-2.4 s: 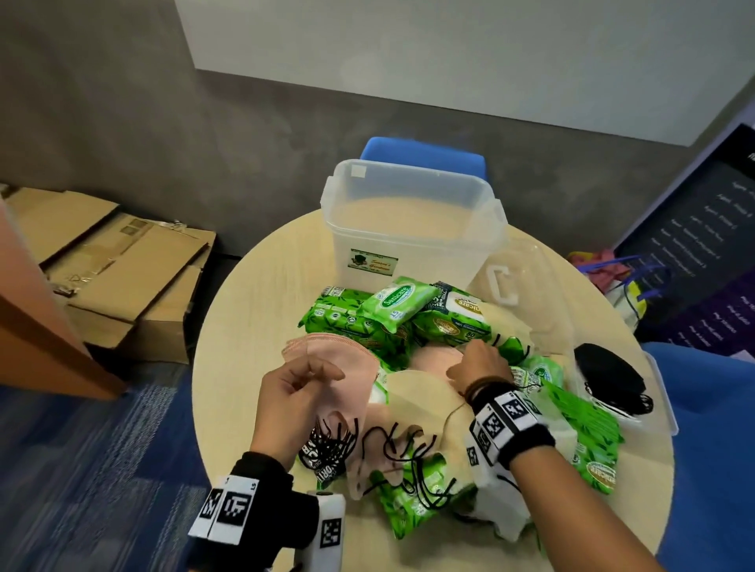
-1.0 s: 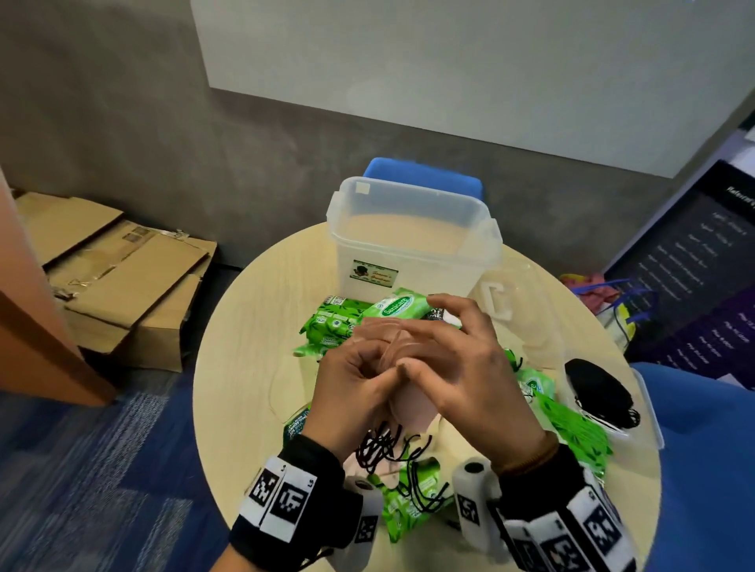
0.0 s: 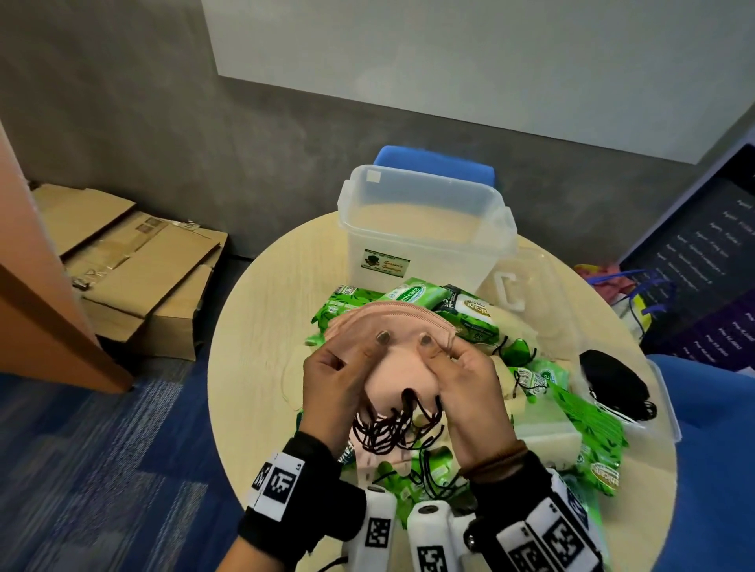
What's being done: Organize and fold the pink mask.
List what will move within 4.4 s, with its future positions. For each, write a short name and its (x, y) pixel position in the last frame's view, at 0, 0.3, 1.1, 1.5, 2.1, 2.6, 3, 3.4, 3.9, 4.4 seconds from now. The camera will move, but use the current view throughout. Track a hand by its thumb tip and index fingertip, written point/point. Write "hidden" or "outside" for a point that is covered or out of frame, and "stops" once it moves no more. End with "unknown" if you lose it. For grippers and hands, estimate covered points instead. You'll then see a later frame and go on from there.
stack of pink masks: (395, 357) (381, 361) (248, 364) (305, 380) (407, 360) (405, 356) (363, 375) (367, 377) (380, 398) (408, 378)
pink mask: (380, 460) (380, 460) (365, 433) (410, 361) (536, 379) (427, 379) hidden hidden hidden hidden
pink mask: hidden hidden hidden hidden hidden hidden hidden (461, 407) (472, 411) (529, 339)
left hand: (380, 336)/(383, 337) (379, 330)/(375, 324) (241, 364)/(250, 355) (296, 378)/(308, 358) (391, 348)/(409, 329) (408, 333)/(407, 335) (338, 342)/(325, 321) (336, 337)/(331, 334) (343, 348)/(349, 352) (397, 352)/(395, 338)
right hand: (420, 334)/(409, 330) (406, 343)/(423, 290) (380, 398)/(371, 386) (426, 364)/(429, 360) (547, 354)/(531, 343) (449, 365)/(447, 361) (497, 418)/(493, 410) (395, 446)/(396, 442) (479, 403)/(489, 383) (528, 351)/(550, 318)

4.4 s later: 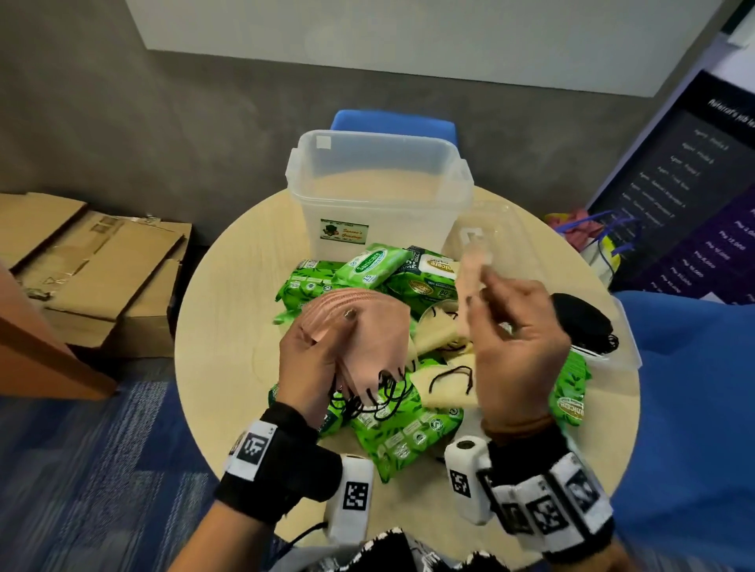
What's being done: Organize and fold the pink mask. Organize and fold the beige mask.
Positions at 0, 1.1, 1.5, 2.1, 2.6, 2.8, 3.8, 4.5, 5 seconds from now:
stack of pink masks: (366, 340) (388, 350) (394, 363) (414, 371) (593, 333) (651, 322) (589, 309) (585, 319) (585, 319)
pink mask: (472, 283) (408, 334) hidden hidden hidden hidden hidden hidden hidden
left hand: (351, 315)/(350, 302) (387, 314)/(377, 301) (374, 318)/(377, 308) (416, 340)/(403, 323) (584, 342)/(537, 281) (618, 326)/(604, 298) (575, 308)/(560, 313) (426, 355)/(433, 352) (429, 378)/(437, 377)
right hand: (474, 296)/(491, 260) (436, 312)/(452, 269) (416, 322)/(403, 295) (429, 346)/(426, 310) (595, 356)/(599, 336) (653, 342)/(658, 319) (579, 319)/(571, 308) (561, 356)/(560, 344) (542, 366)/(540, 349)

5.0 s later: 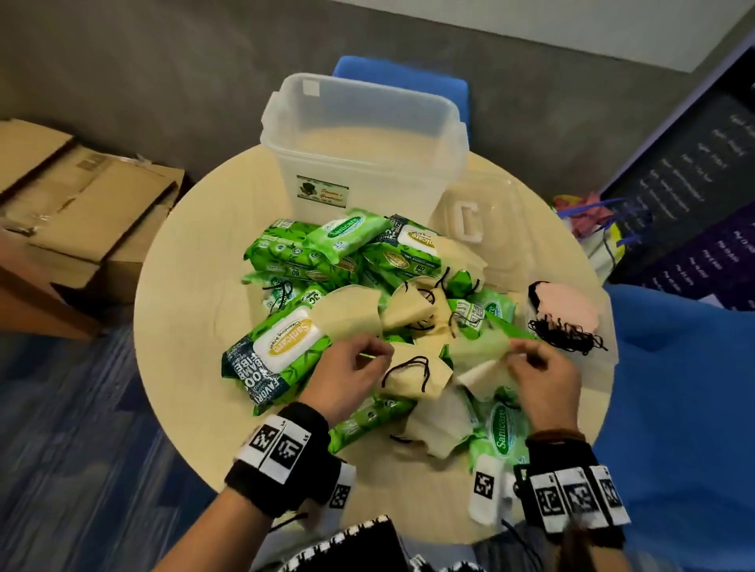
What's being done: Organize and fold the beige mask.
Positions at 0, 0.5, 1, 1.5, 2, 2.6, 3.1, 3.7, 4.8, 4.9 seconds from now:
beige mask stack: (481, 360) (406, 331) (316, 327) (257, 320) (292, 297) (299, 300) (318, 305) (317, 304) (298, 286) (301, 285)
beige mask: (348, 311) (348, 311) (348, 314) (348, 317) (324, 278) hidden hidden hidden hidden hidden
beige mask: (460, 261) (460, 261) (460, 261) (460, 261) (460, 261) (460, 261) (460, 261) (464, 254) (328, 279) (330, 277)
left hand: (386, 356)/(394, 356) (364, 291)/(384, 298) (306, 322)/(305, 309) (248, 314)/(260, 296) (290, 304)/(303, 284) (291, 291)/(311, 298) (311, 296)/(318, 297) (308, 296)/(313, 281) (272, 261)/(306, 270) (288, 269)/(299, 267)
right hand: (508, 356)/(508, 338) (435, 366)/(433, 348) (361, 336)/(357, 333) (363, 306)/(383, 283) (331, 280)/(332, 268) (323, 296)/(312, 274) (393, 271)/(403, 251) (473, 255)/(488, 254) (287, 319)/(294, 263) (282, 333)/(285, 295)

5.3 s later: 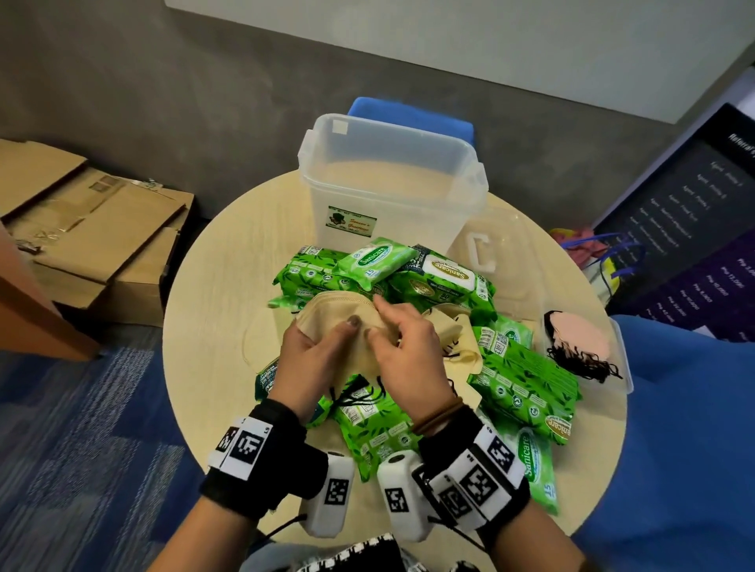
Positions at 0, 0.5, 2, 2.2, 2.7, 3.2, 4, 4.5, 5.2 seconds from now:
beige mask stack: (346, 330) (334, 325) (365, 349) (364, 348) (357, 348) (344, 336) (357, 309) (355, 333) (358, 337)
beige mask: (444, 324) (422, 323) (375, 354) (372, 354) hidden hidden hidden hidden hidden
beige mask: hidden hidden hidden hidden hidden (437, 324) (376, 304) hidden hidden
left hand: (352, 319)/(357, 311) (332, 312)/(334, 302) (318, 293)/(380, 316) (375, 325)/(379, 325) (358, 326)/(358, 328) (338, 319)/(346, 320) (341, 304)/(371, 307) (343, 308)/(357, 307) (344, 321)/(356, 319)
right hand: (370, 322)/(375, 290) (444, 322)/(447, 317) (435, 354)/(405, 354) (420, 355)/(396, 358) (415, 313)/(415, 302) (453, 302)/(460, 301) (356, 310)/(352, 296) (377, 328)/(394, 272) (400, 329)/(406, 296)

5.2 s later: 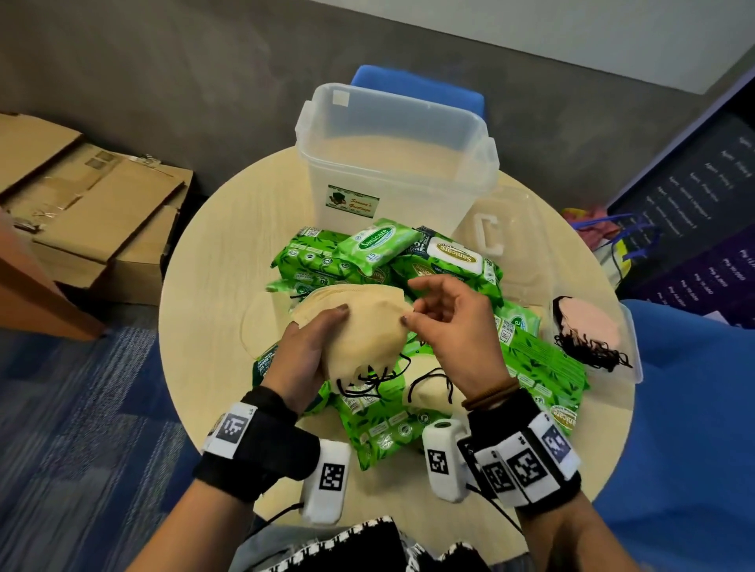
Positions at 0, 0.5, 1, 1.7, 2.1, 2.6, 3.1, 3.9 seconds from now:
beige mask stack: (357, 327) (347, 332) (347, 328) (336, 318) (347, 327) (354, 323) (354, 322) (361, 318)
beige mask: (464, 334) (464, 334) (444, 319) (381, 331) (388, 376) (395, 361) (400, 367) (397, 320)
left hand: (343, 309)/(356, 306) (348, 302)/(333, 306) (334, 297)/(325, 306) (359, 314)/(358, 301) (381, 336)/(379, 311) (367, 317)/(374, 307) (364, 310)/(377, 306) (340, 282)/(363, 285)
right hand: (402, 318)/(408, 284) (380, 317)/(372, 293) (461, 313)/(462, 311) (413, 320)/(392, 320) (396, 314)/(402, 279) (441, 298)/(439, 283) (409, 335)/(408, 306) (422, 333)/(416, 301)

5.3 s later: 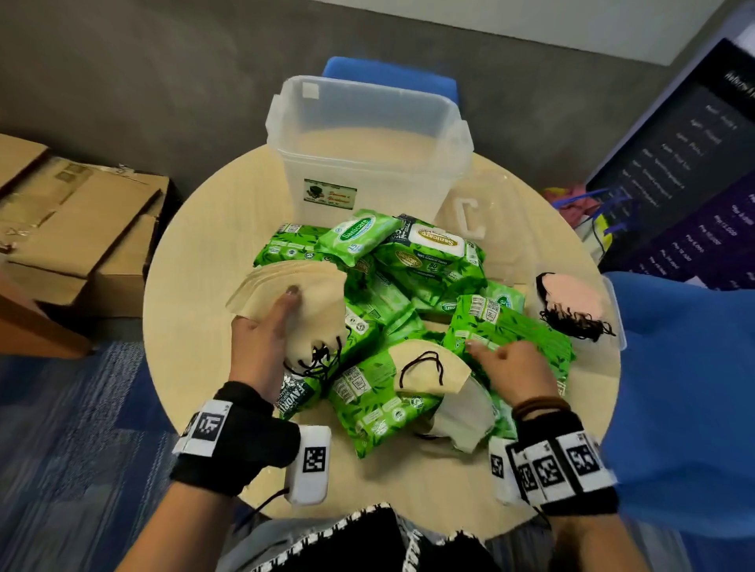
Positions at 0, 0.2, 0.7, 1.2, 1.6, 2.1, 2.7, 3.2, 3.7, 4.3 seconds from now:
beige mask stack: (301, 307) (313, 308) (359, 320) (389, 354) (380, 373) (340, 370) (363, 393) (361, 353) (400, 376) (336, 342)
beige mask: (427, 368) (427, 368) (465, 312) (398, 354) hidden hidden hidden hidden hidden hidden
pale beige mask: (464, 416) (464, 416) (464, 416) (464, 416) (464, 416) (460, 406) (455, 423) (516, 378) (413, 378) hidden
left hand: (295, 289)/(301, 282) (309, 292)/(315, 287) (353, 299)/(356, 307) (371, 305)/(384, 314) (387, 357)/(397, 360) (342, 348)/(342, 355) (369, 370)/(369, 368) (351, 319)/(352, 331) (405, 326)/(423, 353) (339, 335)/(343, 325)
right hand: (468, 340)/(489, 371) (448, 369)/(463, 380) (501, 313)/(500, 298) (429, 345)/(434, 342) (405, 378)/(416, 349) (476, 411)/(495, 389) (470, 403)/(477, 403) (535, 352)/(533, 337) (426, 345)/(429, 345) (356, 301)/(346, 287)

